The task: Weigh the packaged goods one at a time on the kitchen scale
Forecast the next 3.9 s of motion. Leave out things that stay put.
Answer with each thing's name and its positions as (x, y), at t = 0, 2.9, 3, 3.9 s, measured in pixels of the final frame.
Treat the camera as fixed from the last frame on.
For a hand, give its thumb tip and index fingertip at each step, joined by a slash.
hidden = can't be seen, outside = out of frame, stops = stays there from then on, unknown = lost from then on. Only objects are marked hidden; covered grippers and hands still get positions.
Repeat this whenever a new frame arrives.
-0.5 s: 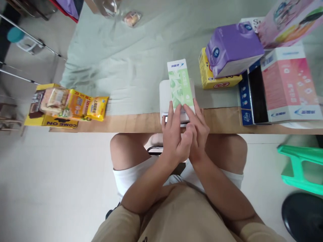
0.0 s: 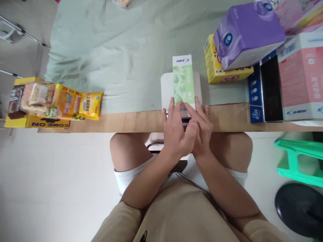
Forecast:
green and white carton: (184, 84) (179, 90) (178, 91) (74, 97)
left hand: (193, 125)/(187, 101) (179, 140)/(181, 112) (185, 143)/(184, 109) (60, 136)/(74, 108)

